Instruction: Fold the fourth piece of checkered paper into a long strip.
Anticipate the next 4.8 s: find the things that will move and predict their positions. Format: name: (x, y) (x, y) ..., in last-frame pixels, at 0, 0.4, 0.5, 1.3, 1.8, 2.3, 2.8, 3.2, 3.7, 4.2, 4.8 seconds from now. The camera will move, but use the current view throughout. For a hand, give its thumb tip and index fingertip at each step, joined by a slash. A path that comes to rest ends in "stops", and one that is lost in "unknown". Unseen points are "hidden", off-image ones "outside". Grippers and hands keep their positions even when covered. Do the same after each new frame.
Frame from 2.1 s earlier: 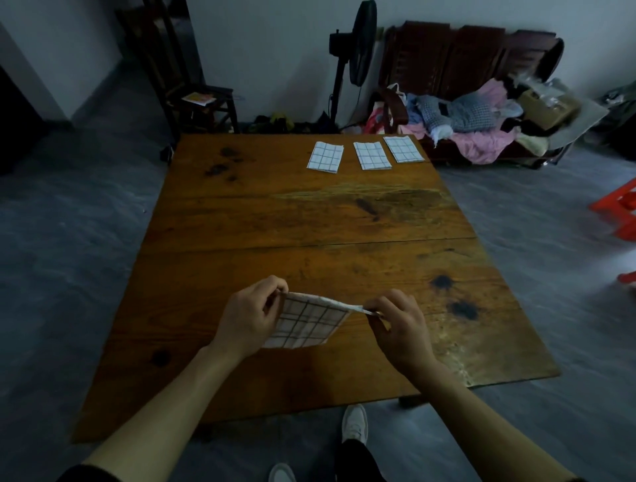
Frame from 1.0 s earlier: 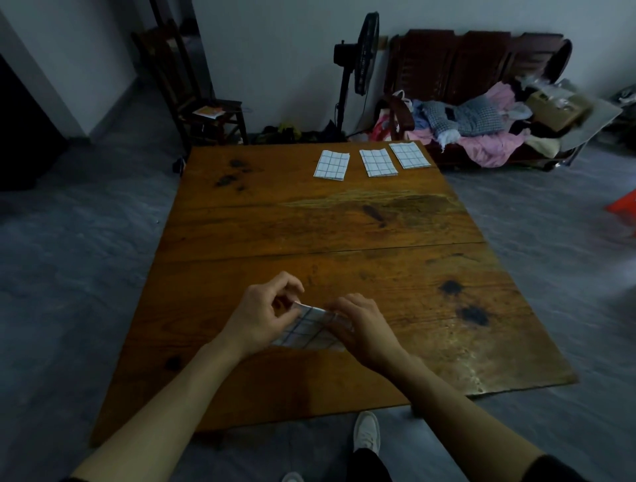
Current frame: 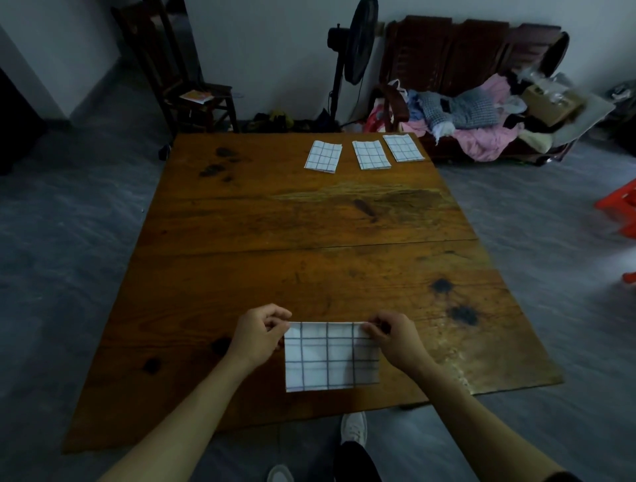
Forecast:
folded white checkered paper: (331, 356) (335, 348) (335, 348) (326, 349) (332, 349) (334, 350) (333, 354) (335, 345) (348, 331) (453, 375) outside
left hand: (287, 321)/(291, 315) (301, 328)/(290, 296) (311, 339)/(303, 304) (304, 365)/(300, 327) (303, 340)/(301, 314) (305, 337)/(311, 303) (300, 334)/(313, 315) (307, 328)/(308, 312) (313, 308)/(314, 308) (412, 331)/(418, 333) outside
right hand: (365, 325)/(367, 331) (371, 336)/(370, 311) (358, 343)/(356, 314) (349, 364)/(354, 326) (352, 363)/(355, 322) (350, 347)/(351, 310) (356, 330)/(353, 321) (357, 322)/(351, 322) (380, 329)/(378, 328) (499, 384)/(505, 390) outside

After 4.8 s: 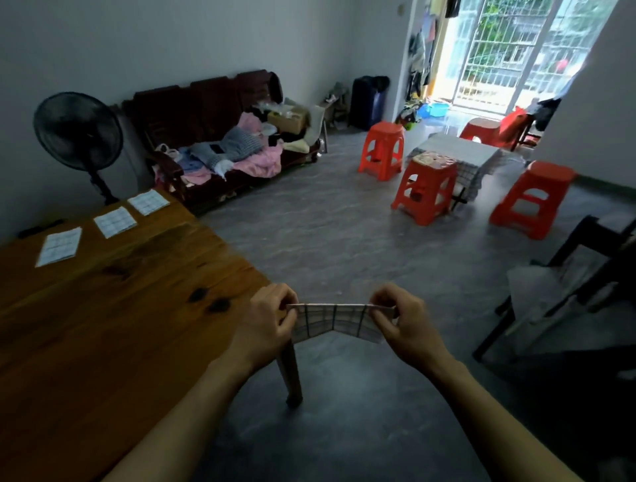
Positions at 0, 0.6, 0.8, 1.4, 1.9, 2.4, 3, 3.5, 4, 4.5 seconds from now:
folded white checkered paper: (336, 321) (404, 231) (401, 203) (399, 156) (362, 141) (312, 124) (263, 106) (215, 108) (166, 113) (121, 117)
left hand: (293, 311)/(293, 310) (374, 221)/(373, 222) (373, 197)/(372, 196) (377, 152)/(378, 152) (342, 141)/(343, 140) (296, 124)/(297, 123) (250, 106)/(251, 105) (200, 106)/(201, 107) (149, 115)/(150, 113) (108, 117)/(111, 114)
right hand: (373, 310)/(374, 309) (434, 229)/(436, 227) (428, 198)/(430, 195) (416, 150)/(419, 147) (374, 133)/(377, 130) (322, 117)/(325, 115) (269, 103)/(271, 100) (218, 103)/(220, 101) (167, 106)/(168, 105) (119, 116)/(121, 114)

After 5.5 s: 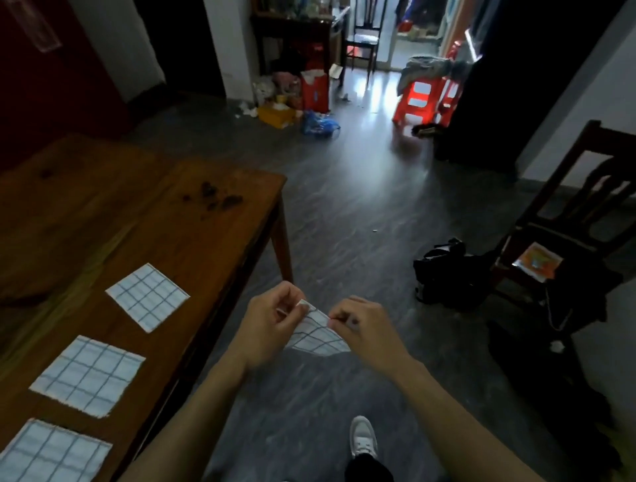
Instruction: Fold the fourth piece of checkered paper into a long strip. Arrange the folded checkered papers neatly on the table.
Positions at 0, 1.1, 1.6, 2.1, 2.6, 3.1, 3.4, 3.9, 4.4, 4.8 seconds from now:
folded white checkered paper: (316, 334) (230, 212) (193, 231) (190, 244) (188, 249) (190, 252) stops
left hand: (306, 304)/(304, 308) (200, 197)/(199, 201) (160, 222)/(153, 215) (147, 242)/(137, 239) (154, 254)/(135, 250) (183, 260)/(165, 259) (190, 259)/(174, 261) (192, 259)/(177, 260) (149, 294)/(125, 294) (148, 308)/(132, 302)
right hand: (329, 323)/(332, 325) (239, 196)/(241, 194) (200, 214)/(203, 213) (192, 226)/(189, 224) (190, 232)/(187, 229) (201, 246)/(186, 234) (198, 249)/(184, 236) (201, 252)/(186, 239) (165, 275)/(149, 267) (170, 295)/(151, 282)

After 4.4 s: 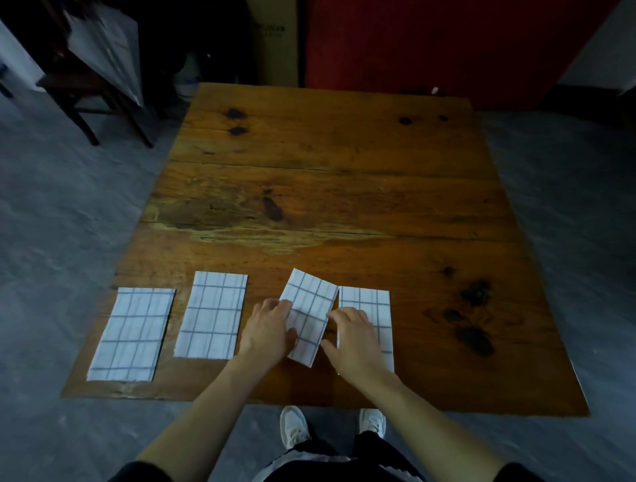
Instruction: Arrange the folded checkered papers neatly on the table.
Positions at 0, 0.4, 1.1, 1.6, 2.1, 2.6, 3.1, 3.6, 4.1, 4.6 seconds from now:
folded white checkered paper: (305, 316) (302, 315) (296, 320) (297, 324) stops
left hand: (296, 325)/(291, 298) (281, 333)/(285, 308) (283, 348)/(281, 325) (281, 339)/(281, 308) (289, 343)/(284, 317) (277, 350)/(278, 316) (277, 347)/(274, 316) (248, 344)/(235, 315) (198, 324)/(195, 296) (178, 316)/(186, 290)
right hand: (320, 335)/(327, 307) (302, 350)/(312, 316) (300, 356)/(308, 322) (305, 351)/(314, 317) (306, 359)/(313, 326) (307, 362)/(311, 326) (302, 355)/(312, 319) (285, 341)/(290, 308) (238, 320)/(251, 291) (202, 324)/(224, 295)

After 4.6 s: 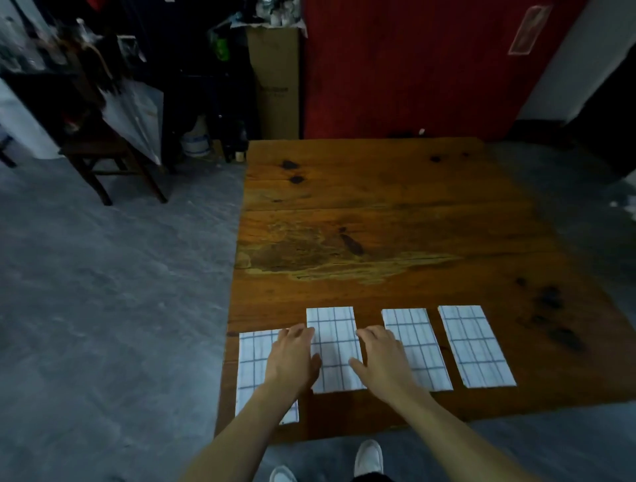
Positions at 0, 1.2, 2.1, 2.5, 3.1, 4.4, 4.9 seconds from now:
folded white checkered paper: (335, 348) (336, 348) (354, 352) stops
left hand: (318, 350)/(315, 325) (315, 372)/(320, 344) (340, 385)/(342, 351) (330, 378)/(336, 347) (339, 384)/(341, 353) (259, 403)/(254, 372) (259, 398)/(257, 365)
right hand: (346, 354)/(355, 325) (341, 375)/(347, 345) (365, 378)/(368, 342) (361, 382)/(366, 345) (365, 378)/(367, 340) (289, 414)/(290, 364) (286, 409)/(286, 363)

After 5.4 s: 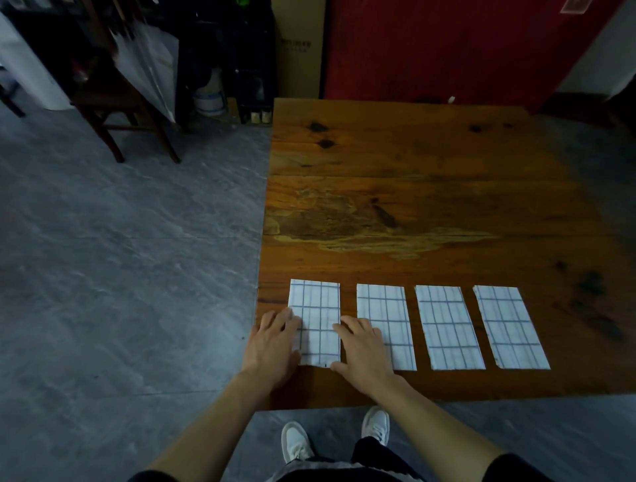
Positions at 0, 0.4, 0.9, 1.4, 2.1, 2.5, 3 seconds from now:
left hand: (302, 349)/(302, 317) (306, 350)/(307, 318) (338, 346)/(338, 314) (371, 359)/(376, 337) (370, 353)/(372, 330) (317, 350)/(311, 325) (317, 348)/(310, 331)
right hand: (328, 359)/(333, 319) (333, 360)/(337, 319) (360, 355)/(368, 316) (405, 363)/(405, 330) (401, 358)/(402, 323) (347, 362)/(347, 325) (341, 364)/(342, 331)

